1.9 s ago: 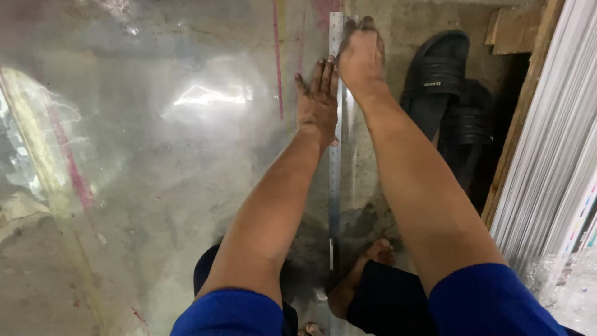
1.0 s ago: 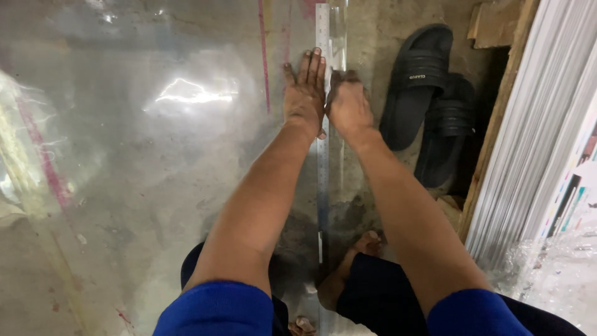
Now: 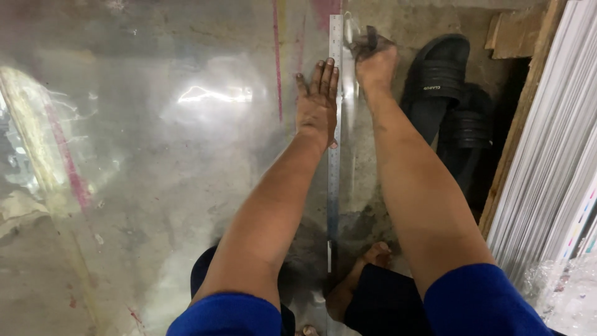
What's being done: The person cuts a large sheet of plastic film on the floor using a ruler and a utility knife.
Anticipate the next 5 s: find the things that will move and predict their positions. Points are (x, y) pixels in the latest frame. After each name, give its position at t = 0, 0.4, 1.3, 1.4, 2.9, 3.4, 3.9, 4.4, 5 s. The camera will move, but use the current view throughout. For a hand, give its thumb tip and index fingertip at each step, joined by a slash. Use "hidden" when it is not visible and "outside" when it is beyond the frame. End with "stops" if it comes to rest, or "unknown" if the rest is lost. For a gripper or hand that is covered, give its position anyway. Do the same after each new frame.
utility knife: (371, 39) (360, 32) (352, 30) (351, 36) (388, 61) (380, 41) (365, 32) (381, 30) (370, 74)
right hand: (363, 46)/(363, 41) (365, 37)/(369, 22) (353, 41)/(351, 31) (350, 49)/(348, 37) (364, 56)/(375, 53) (358, 45)/(360, 45) (344, 41)/(355, 42) (370, 37)/(368, 36) (361, 63)/(374, 55)

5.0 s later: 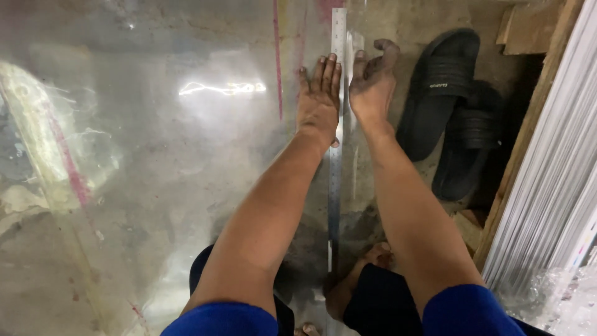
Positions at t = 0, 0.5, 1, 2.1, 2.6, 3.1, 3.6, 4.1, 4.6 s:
utility knife: (371, 65) (357, 31) (354, 28) (350, 78) (351, 109) (341, 141) (370, 133) (363, 128) (361, 133)
left hand: (330, 146)/(337, 65) (330, 146)/(339, 65) (330, 144)/(338, 66) (327, 144)/(337, 66) (326, 145)/(337, 66) (324, 106)/(334, 65) (326, 140)/(334, 60) (331, 141)/(335, 59) (332, 142)/(335, 61)
right hand: (363, 53)/(376, 46) (354, 39)/(361, 21) (352, 35)/(352, 23) (349, 87)/(347, 78) (351, 112)/(347, 101) (340, 140)/(339, 129) (365, 133)/(367, 124) (353, 124)/(353, 124) (364, 127)/(364, 133)

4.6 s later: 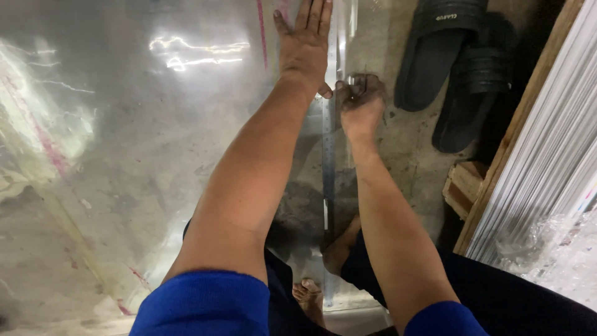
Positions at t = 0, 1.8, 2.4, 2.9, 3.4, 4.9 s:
utility knife: (357, 87) hidden hidden (383, 173) (338, 196) (358, 150)
left hand: (325, 98)/outside (334, 210)/(335, 167) (334, 217)/(334, 161) (332, 212)/(329, 157) (321, 191)/(329, 161) (335, 146)/(336, 109)

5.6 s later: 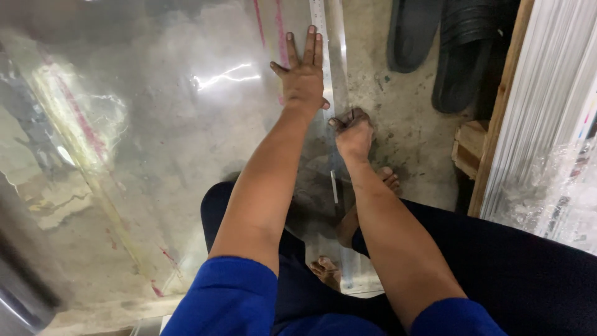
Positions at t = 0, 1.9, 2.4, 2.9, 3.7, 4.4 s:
utility knife: (352, 117) (349, 128) (351, 126) (354, 122) (353, 114) (338, 60)
left hand: (325, 110)/(315, 34) outside unknown
right hand: (332, 121)/(346, 123) (331, 130)/(346, 125) (332, 128)/(347, 127) (335, 124)/(352, 121) (336, 116)/(349, 115) (340, 62)/(342, 45)

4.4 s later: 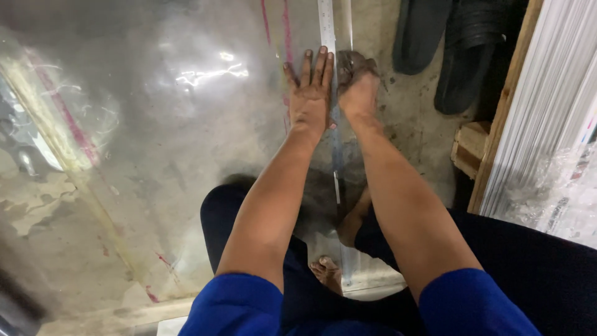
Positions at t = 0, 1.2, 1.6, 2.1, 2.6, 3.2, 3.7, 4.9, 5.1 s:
utility knife: (347, 67) (341, 64) (339, 75) (342, 124) (345, 94) (338, 87) (338, 78) (338, 117) (339, 130)
left hand: (330, 129)/(328, 54) (328, 127)/(330, 58) (327, 128)/(329, 58) (318, 106)/(327, 57) (317, 104)/(327, 56) (318, 113)/(327, 56) (324, 122)/(328, 54) (313, 100)/(328, 52) (314, 100)/(328, 51)
right hand: (349, 69)/(351, 53) (338, 62)/(338, 55) (340, 77)/(339, 69) (342, 127)/(348, 123) (349, 97)/(352, 97) (338, 86)/(343, 87) (337, 84)/(340, 81) (342, 133)/(345, 128) (344, 143)/(346, 131)

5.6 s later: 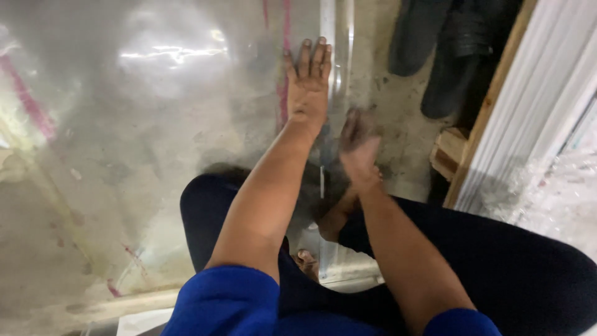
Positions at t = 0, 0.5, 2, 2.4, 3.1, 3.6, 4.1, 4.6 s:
utility knife: (353, 126) (350, 55) outside outside outside (338, 20) (341, 53) (341, 28)
left hand: (318, 98)/(327, 44) (325, 86)/(330, 41) (320, 19)/outside (322, 33)/outside (321, 31)/outside (320, 13)/outside (324, 8)/outside (325, 17)/outside
right hand: (349, 114)/(351, 118) (348, 56)/(350, 58) outside outside outside (336, 29)/(337, 23) (340, 64)/(342, 59) (346, 29)/(345, 25)

